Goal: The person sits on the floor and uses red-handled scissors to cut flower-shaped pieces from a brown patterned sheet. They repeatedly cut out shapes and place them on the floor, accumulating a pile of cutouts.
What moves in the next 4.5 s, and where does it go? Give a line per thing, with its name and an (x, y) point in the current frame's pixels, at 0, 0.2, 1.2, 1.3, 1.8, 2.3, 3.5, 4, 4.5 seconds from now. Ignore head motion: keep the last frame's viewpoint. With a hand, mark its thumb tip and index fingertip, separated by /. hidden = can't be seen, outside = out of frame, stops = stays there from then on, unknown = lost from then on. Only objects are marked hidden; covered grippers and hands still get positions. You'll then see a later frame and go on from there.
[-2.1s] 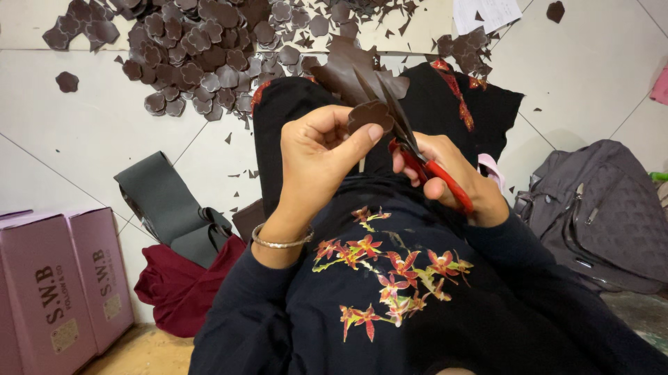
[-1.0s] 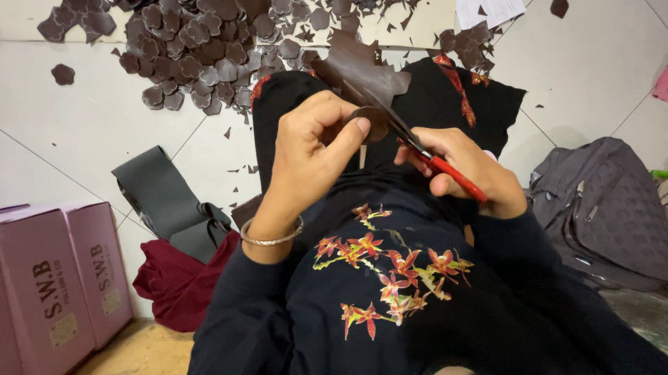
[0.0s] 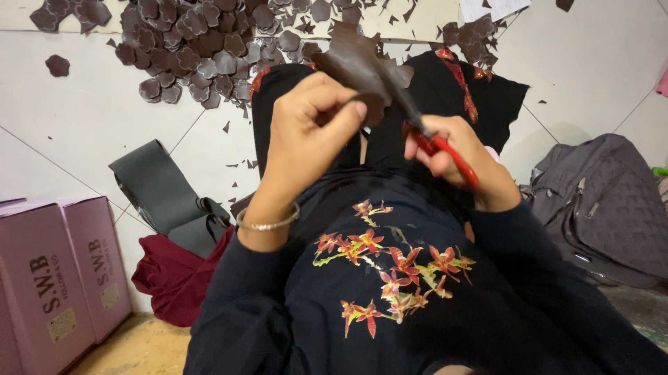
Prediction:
red-handled scissors: (420, 127) (422, 108) (382, 113) (385, 111) (406, 102) (407, 104) (409, 97) (408, 106) (464, 32)
brown flower cutout: (366, 108) (334, 67) (198, 15) hidden hidden hidden hidden hidden hidden
brown flower-patterned sheet: (359, 63) (359, 63) (359, 63) (359, 63) (345, 75) (355, 83) (357, 115) (358, 115) (310, 120)
bunch of brown scraps: (471, 40) (471, 40) (471, 40) (471, 40) (471, 40) (471, 40) (471, 40) (471, 40) (441, 41)
left hand: (356, 108)/(355, 106) (336, 80)/(334, 64) (221, 17)/(208, 15) (256, 18)/outside (367, 109)/(354, 81) (352, 79)/(342, 73) outside (362, 134)/(290, 54) (304, 143)/(255, 98)
right hand: (447, 165)/(415, 157) (450, 125)/(409, 139) (400, 105)/(378, 140) (405, 103)/(380, 138) (431, 91)/(395, 123) (391, 101)/(380, 116) (370, 124)/(373, 99) (368, 128)/(368, 100) (427, 38)/(446, 31)

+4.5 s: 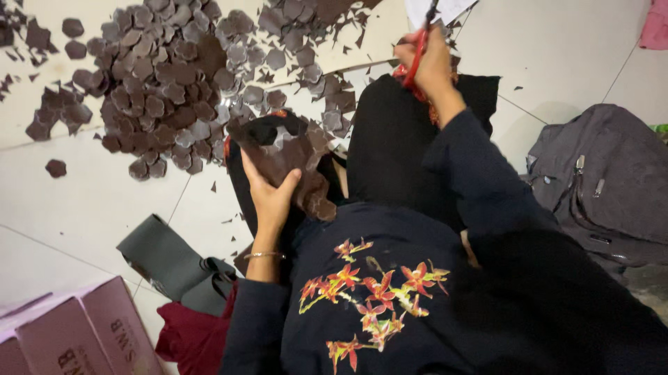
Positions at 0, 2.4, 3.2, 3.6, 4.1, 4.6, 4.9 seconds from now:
red-handled scissors: (426, 31) (479, 69) (479, 69) (477, 72) (494, 44) (499, 19) (361, 101)
brown flower-patterned sheet: (287, 161) (289, 162) (288, 162) (286, 156) (285, 139) (307, 110) (279, 100)
bunch of brown scraps: (407, 44) (311, 26) (311, 26) (311, 26) hidden hidden hidden
left hand: (298, 173)/(242, 143) (288, 174)/(258, 148) (289, 171)/(259, 146) (291, 164)/(263, 139) (293, 153)/(264, 128) (297, 169)/(290, 124) (300, 161)/(302, 133)
right hand: (393, 44)/(410, 33) (388, 62)/(404, 42) (419, 32)/(435, 15) (467, 89)/(482, 70) (482, 45)/(479, 35) (492, 39)/(487, 13) (361, 141)/(355, 88)

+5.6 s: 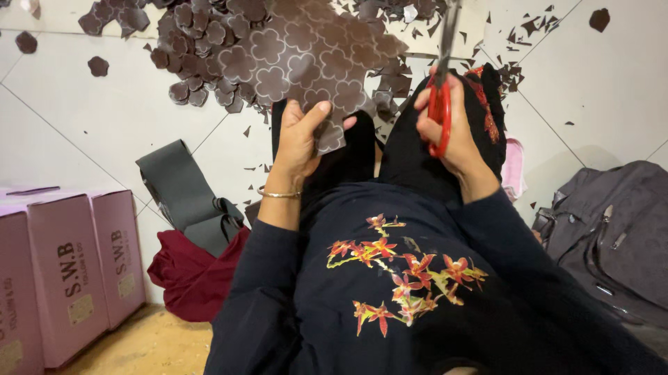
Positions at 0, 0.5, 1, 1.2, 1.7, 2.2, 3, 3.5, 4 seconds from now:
red-handled scissors: (439, 83) (430, 171) (444, 198) (441, 198) (442, 201) (443, 199) (451, 196) (456, 190) (457, 183)
brown flower-patterned sheet: (308, 63) (296, 58) (326, 76) (344, 77) (362, 83) (368, 86) (378, 85) (388, 86) (397, 85)
left hand: (327, 105)/(325, 87) (352, 132)/(345, 93) (380, 155)/(370, 131) (387, 167)/(383, 143) (401, 173)/(389, 151) (406, 178)/(394, 156) (413, 181)/(397, 150) (411, 184)/(390, 156) (410, 184)/(380, 154)
right hand: (415, 124)/(435, 72) (431, 213)/(417, 147) (468, 252)/(416, 172) (474, 255)/(414, 171) (489, 248)/(414, 189) (502, 249)/(407, 188) (501, 241)/(421, 193) (517, 236)/(461, 198) (519, 226)/(430, 184)

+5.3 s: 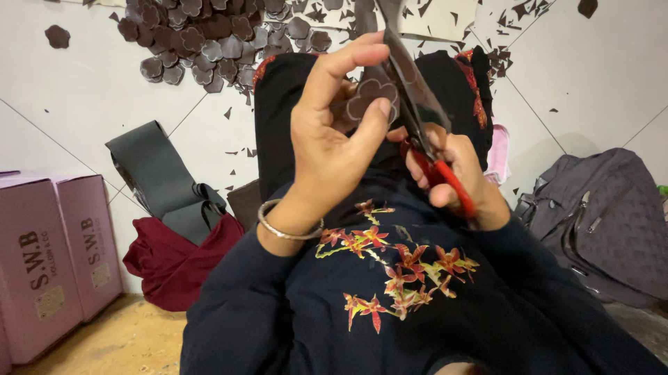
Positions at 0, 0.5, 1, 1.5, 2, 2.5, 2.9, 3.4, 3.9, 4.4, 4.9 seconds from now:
red-handled scissors: (424, 149) (436, 158) (438, 162) (434, 165) (430, 167) (433, 165) (433, 147) (475, 96) (490, 90) (484, 88) (408, 130)
brown flower-patterned sheet: (402, 63) (392, 60) (399, 56) (401, 55) (409, 55) (413, 56) (405, 57) (390, 38) stops
brown flower cutout: (373, 102) (370, 117) (372, 122) (372, 124) (375, 129) (373, 128) (376, 110) (409, 114) (411, 127) (393, 102) (376, 83)
left hand: (385, 102)/(375, 54) (379, 124)/(365, 24) (382, 132)/(352, 6) (380, 133)/(336, 1) (381, 139)/(341, 4) (381, 138)/(340, 3) (385, 119)/(338, 8) (405, 115)/(406, 82) (401, 119)/(407, 104) (396, 112)/(397, 85) (378, 93)/(365, 80)
right hand: (446, 203)/(396, 136) (478, 211)/(400, 152) (494, 210)/(403, 163) (479, 212)/(397, 167) (487, 214)/(396, 169) (470, 206)/(399, 173) (471, 184)/(401, 146) (423, 123)/(446, 69) (429, 113)/(464, 49) (439, 128)/(457, 54) (413, 184)/(388, 102)

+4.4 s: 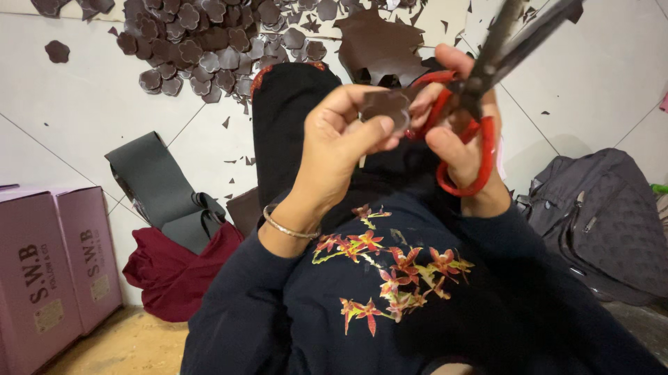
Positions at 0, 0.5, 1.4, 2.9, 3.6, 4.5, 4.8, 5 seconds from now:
red-handled scissors: (472, 94) (400, 136) (406, 142) (420, 141) (422, 144) (440, 151) (441, 141) (438, 131)
brown flower cutout: (384, 109) (368, 91) (369, 90) (381, 104) (383, 109) (385, 119) (380, 115) (378, 117)
left hand: (387, 119)/(388, 93) (369, 101)/(357, 88) (370, 104)/(357, 90) (381, 117)/(386, 97) (382, 122)/(384, 101) (384, 134)/(387, 117) (379, 128)/(380, 104) (379, 129)/(382, 105)
right hand: (430, 134)/(445, 62) (406, 188)/(380, 109) (426, 186)/(379, 127) (457, 202)/(388, 108) (461, 205)/(399, 95) (487, 199)/(405, 116) (487, 192)/(411, 106) (483, 197)/(418, 82)

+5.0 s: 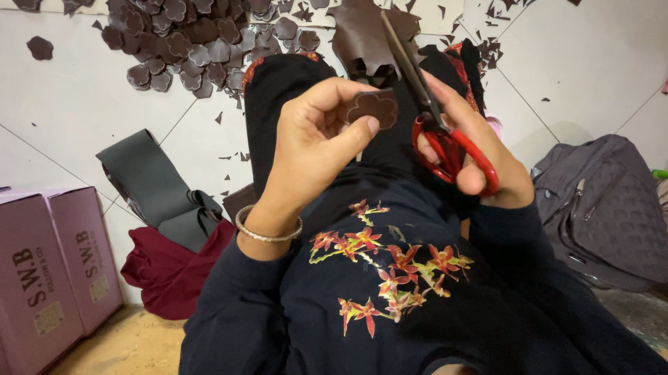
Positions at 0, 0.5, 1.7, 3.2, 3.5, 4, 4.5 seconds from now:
red-handled scissors: (436, 123) (426, 135) (426, 141) (422, 131) (423, 129) (423, 129) (419, 115)
brown flower cutout: (374, 109) (370, 103) (378, 103) (368, 92) (367, 90) (365, 86) (358, 76)
left hand: (375, 122)/(378, 97) (376, 115)/(374, 84) (376, 116)/(372, 87) (368, 104)/(361, 73) (368, 103)/(361, 72) (366, 97)/(360, 64) (357, 84)/(351, 51)
right hand: (483, 191)/(414, 71) (464, 205)/(400, 82) (481, 194)/(402, 83) (470, 197)/(411, 65) (476, 192)/(410, 62) (475, 175)/(402, 59) (451, 151)/(388, 59)

